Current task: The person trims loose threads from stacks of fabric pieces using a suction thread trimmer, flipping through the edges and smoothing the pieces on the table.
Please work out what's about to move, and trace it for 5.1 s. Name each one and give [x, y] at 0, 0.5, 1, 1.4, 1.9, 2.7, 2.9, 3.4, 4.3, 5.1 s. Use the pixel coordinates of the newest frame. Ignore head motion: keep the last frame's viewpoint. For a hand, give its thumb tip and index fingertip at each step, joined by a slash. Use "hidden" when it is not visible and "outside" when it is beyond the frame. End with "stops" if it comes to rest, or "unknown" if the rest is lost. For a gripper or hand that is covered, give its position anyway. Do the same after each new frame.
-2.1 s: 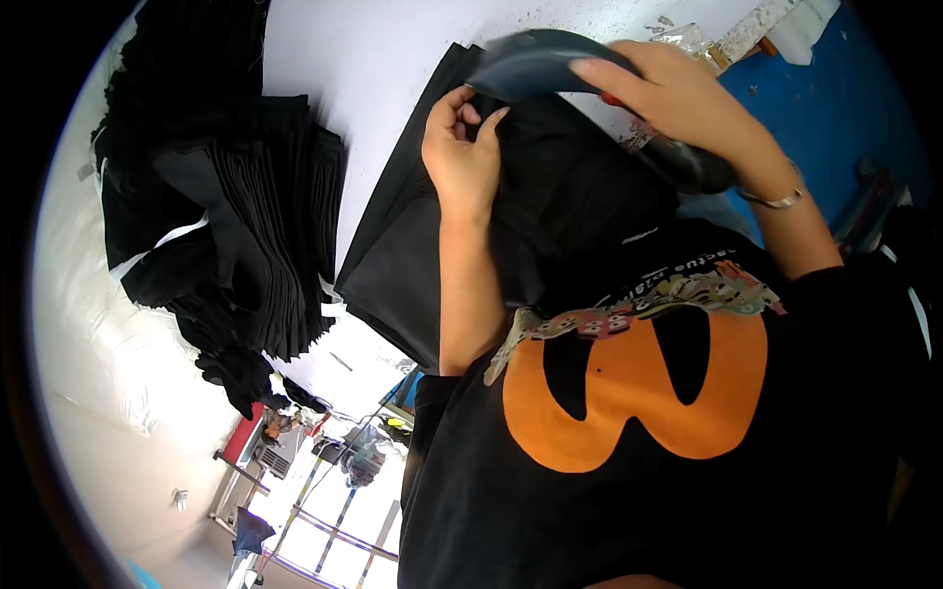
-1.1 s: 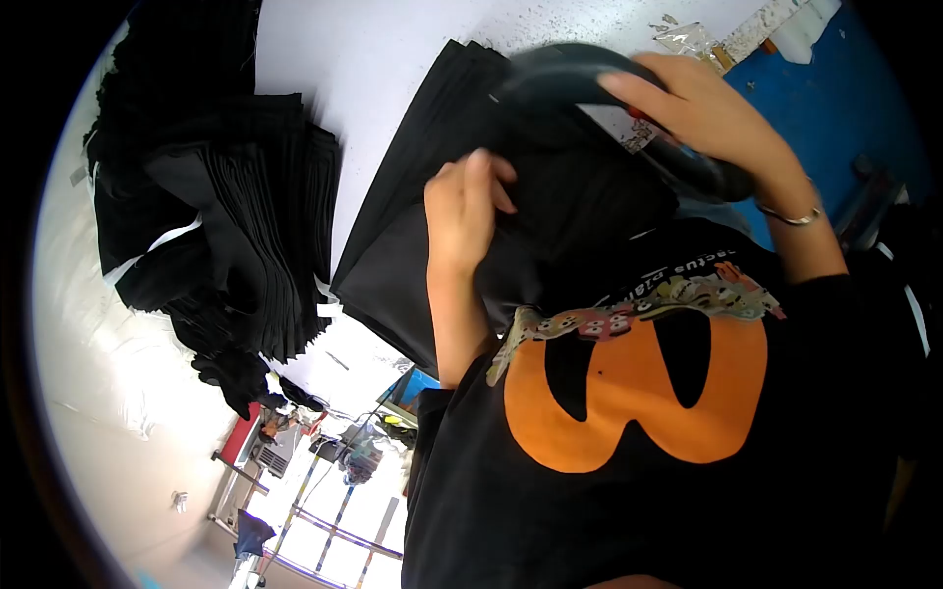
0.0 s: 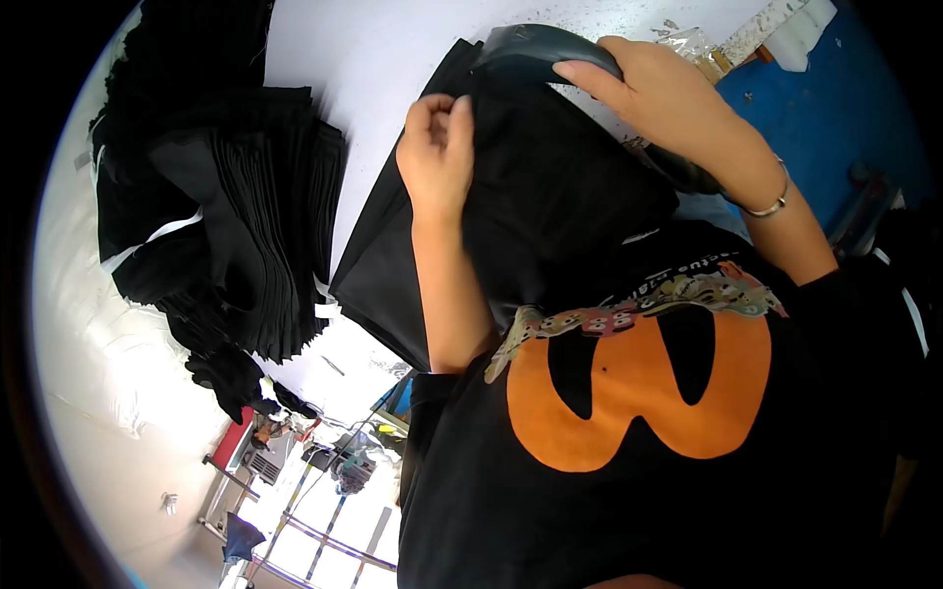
dark gray suction thread trimmer: [566, 54] [605, 85] [585, 96] [577, 50] [578, 55] [621, 68] [591, 37] [624, 67] [580, 26] [631, 64]
stack of black fabric pieces: [501, 208] [504, 228] [506, 224] [505, 222] [502, 228] [510, 207] [515, 201] [515, 193] [511, 192] [517, 200]
left hand: [468, 109]/[454, 109] [520, 125]/[485, 126] [493, 100]/[491, 94] [486, 101]/[481, 93] [524, 125]/[507, 115] [508, 105]/[495, 96] [522, 91]/[493, 75] [496, 70]/[493, 71] [494, 75]/[502, 71] [514, 95]/[500, 77]
right hand: [570, 72]/[614, 73] [612, 98]/[645, 97] [596, 111]/[622, 102] [585, 74]/[627, 84] [586, 72]/[629, 83] [630, 62]/[659, 97] [613, 37]/[646, 74] [630, 63]/[660, 98] [595, 20]/[626, 72] [643, 67]/[670, 99]

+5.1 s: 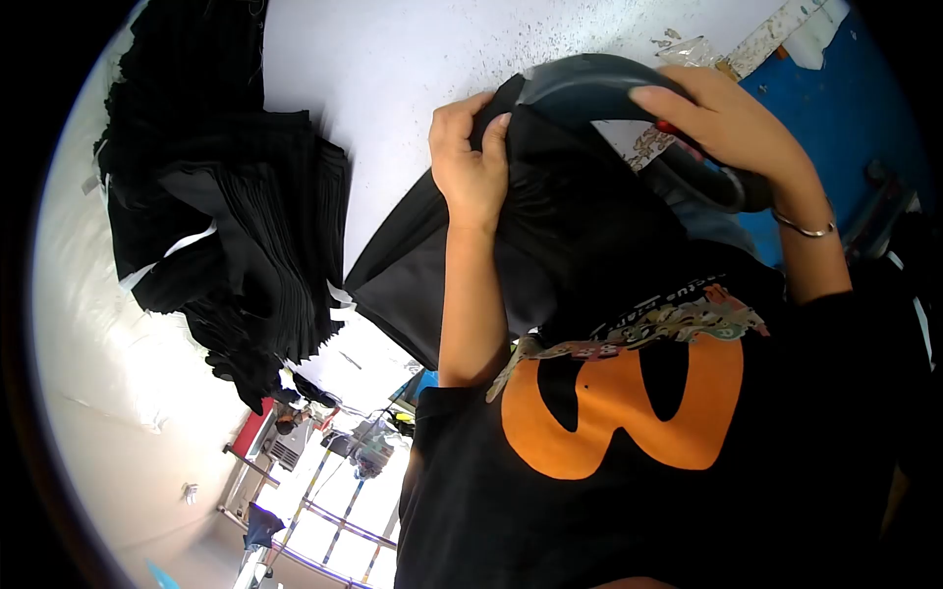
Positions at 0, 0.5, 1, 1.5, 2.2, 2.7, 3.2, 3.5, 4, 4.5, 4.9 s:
dark gray suction thread trimmer: [622, 88] [591, 74] [635, 89] [606, 80] [637, 110] [600, 77] [658, 127] [648, 111] [617, 102] [588, 90] [612, 104]
left hand: [505, 118]/[490, 100] [500, 119]/[493, 113] [497, 103]/[490, 97] [492, 103]/[502, 96] [534, 143]/[503, 117] [536, 150]/[512, 149] [519, 131]/[492, 116] [524, 152]/[501, 146] [491, 139]/[480, 124] [501, 136]/[489, 125] [480, 174]/[479, 163]
right hand: [633, 95]/[666, 123] [600, 84]/[638, 110] [642, 93]/[669, 115] [622, 85]/[654, 117] [645, 122]/[676, 131] [621, 85]/[646, 103] [662, 133]/[686, 140] [654, 115]/[679, 130] [622, 121]/[666, 125] [598, 121]/[641, 119] [614, 131]/[666, 133]

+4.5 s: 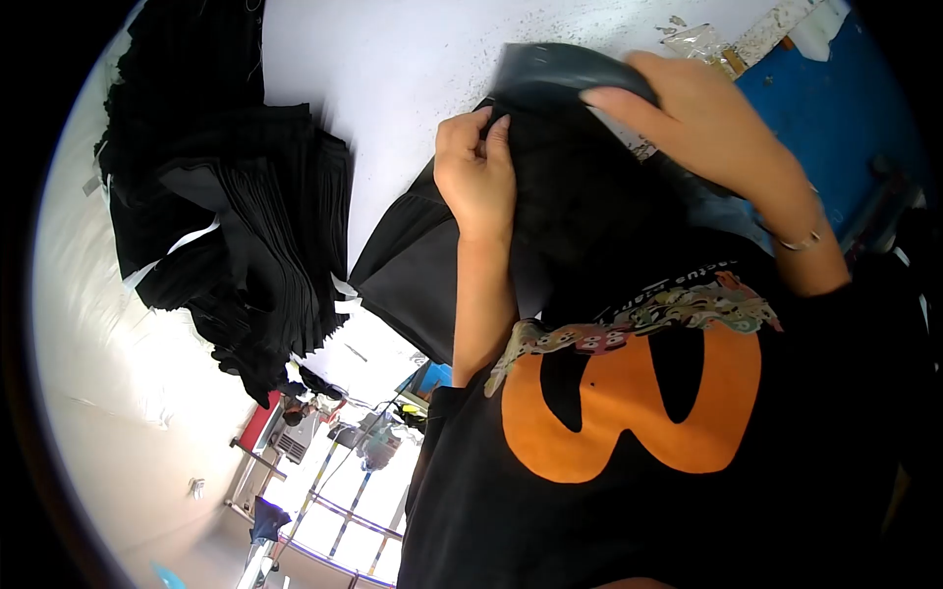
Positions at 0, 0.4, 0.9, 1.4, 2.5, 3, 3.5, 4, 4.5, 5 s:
dark gray suction thread trimmer: [589, 77] [615, 90] [566, 88] [604, 93] [632, 89] [569, 78] [618, 93] [604, 92] [591, 84] [624, 104]
left hand: [502, 124]/[490, 113] [481, 164]/[480, 152] [487, 119]/[478, 120] [484, 125]/[477, 110] [501, 123]/[488, 110] [498, 105]/[510, 91] [511, 112]/[492, 100] [498, 109]/[496, 107] [487, 113]/[487, 104] [503, 114]/[505, 110]
right hand: [600, 107]/[645, 106] [617, 117]/[671, 120] [572, 110]/[620, 94] [606, 117]/[662, 118] [628, 99]/[669, 113] [595, 91]/[635, 103] [619, 114]/[672, 116] [613, 115]/[649, 108] [605, 94]/[642, 103] [635, 127]/[663, 121]

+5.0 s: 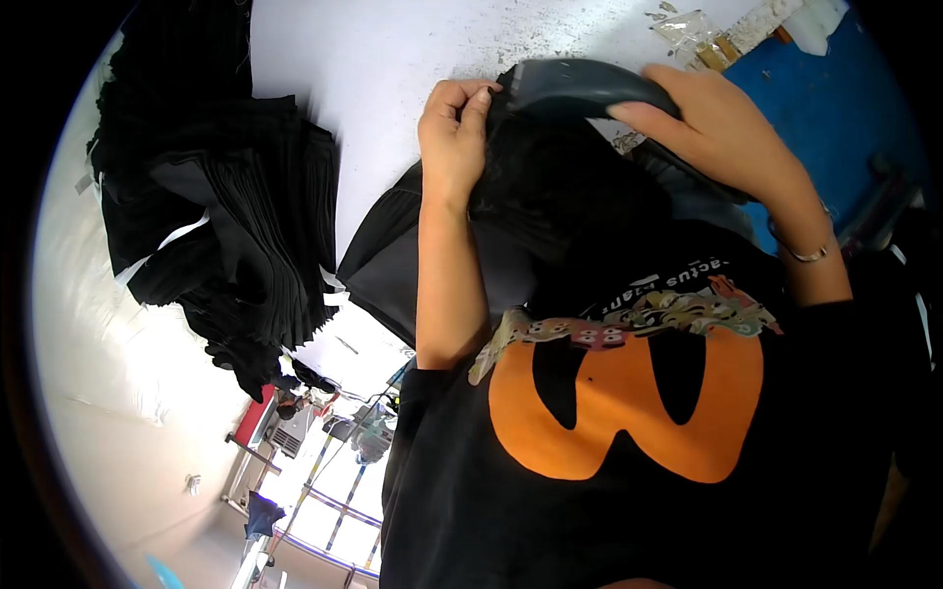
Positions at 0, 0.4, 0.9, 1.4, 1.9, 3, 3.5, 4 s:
dark gray suction thread trimmer: [607, 90] [602, 104] [573, 88] [584, 132] [482, 131] [447, 157] [593, 106] [566, 84]
stack of black fabric pieces: [500, 218] [501, 217] [504, 223] [478, 230] [458, 255] [457, 267] [455, 257] [501, 238]
left hand: [486, 103]/[488, 99] [483, 128]/[473, 117] [475, 126]/[472, 111] [557, 232]/[526, 213] [544, 225]/[519, 207] [541, 226]/[519, 212] [504, 213]/[503, 215] [490, 123]/[480, 111]
right hand: [618, 113]/[649, 108] [605, 128]/[645, 114] [586, 117]/[627, 104] [584, 167]/[631, 143] [484, 169]/[530, 133] [459, 189]/[498, 151] [584, 151]/[651, 134] [574, 117]/[621, 104]

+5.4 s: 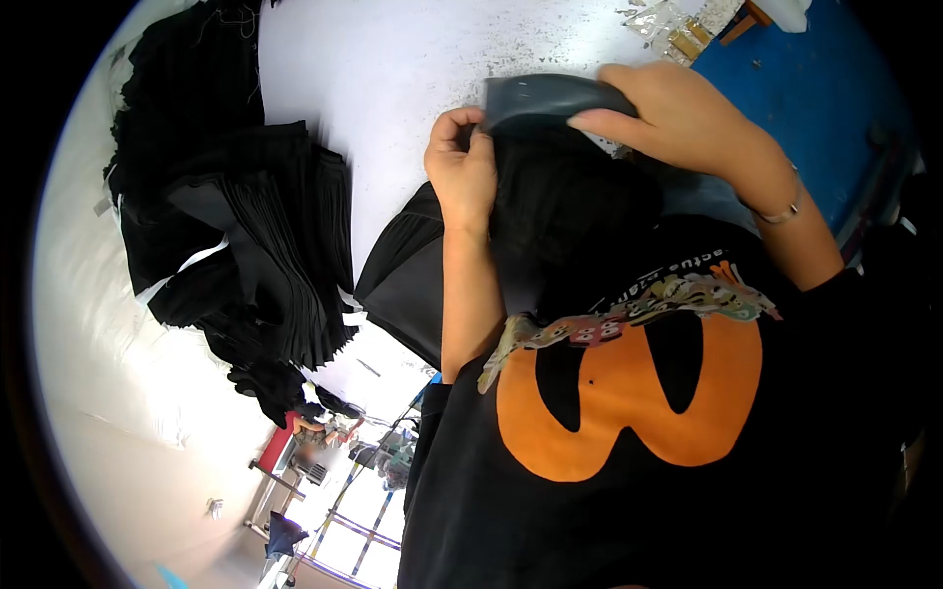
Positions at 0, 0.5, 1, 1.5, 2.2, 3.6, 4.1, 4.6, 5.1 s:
dark gray suction thread trimmer: [569, 100] [621, 122] [561, 93] [611, 100] [665, 34] [629, 23] outside outside [608, 27]
stack of black fabric pieces: [505, 240] [506, 241] [506, 242] [501, 236] [493, 187] [508, 166] [516, 158] [526, 160] [543, 167]
left hand: [481, 129]/[485, 118] [506, 128]/[487, 110] [478, 129]/[475, 122] [511, 152]/[482, 142] [486, 69]/[476, 70] [505, 58]/[497, 46] [511, 53]/[504, 45] [520, 56]/[486, 37] [546, 91]/[538, 56]
right hand: [585, 125]/[617, 108] [625, 148]/[671, 131] [570, 120]/[610, 100] [616, 128]/[661, 118] [696, 50]/[707, 89] [641, 26]/[668, 50] outside/[650, 26] outside/[703, 39] [628, 26]/[661, 55]

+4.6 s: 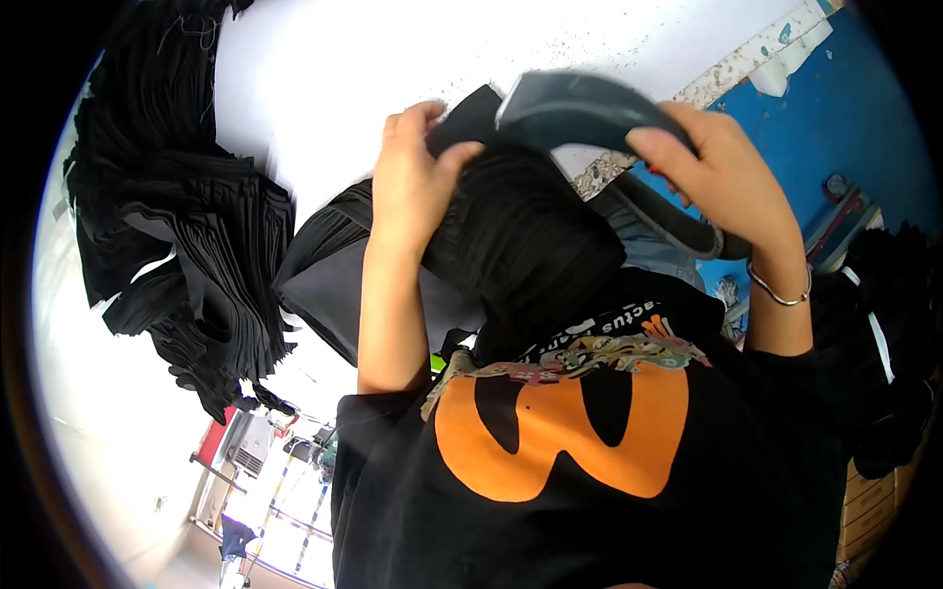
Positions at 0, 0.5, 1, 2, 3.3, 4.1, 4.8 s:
dark gray suction thread trimmer: [613, 113] [554, 141] [590, 152] [577, 200] [515, 192] [588, 215] [583, 218]
stack of black fabric pieces: [455, 247] [470, 260] [459, 264] [434, 242] [432, 302] [415, 329] [408, 315]
left hand: [465, 136]/[435, 110] [484, 178]/[482, 140] [439, 164]/[448, 136] [439, 162]/[448, 153] [442, 232]/[446, 217] [430, 267]/[443, 252] [444, 244]/[452, 221]
right hand: [625, 122]/[654, 155] [572, 157]/[604, 164] [600, 177]/[636, 179] [587, 227]/[611, 230] [532, 214]/[565, 212] [585, 239]/[618, 218] [586, 243]/[608, 221]

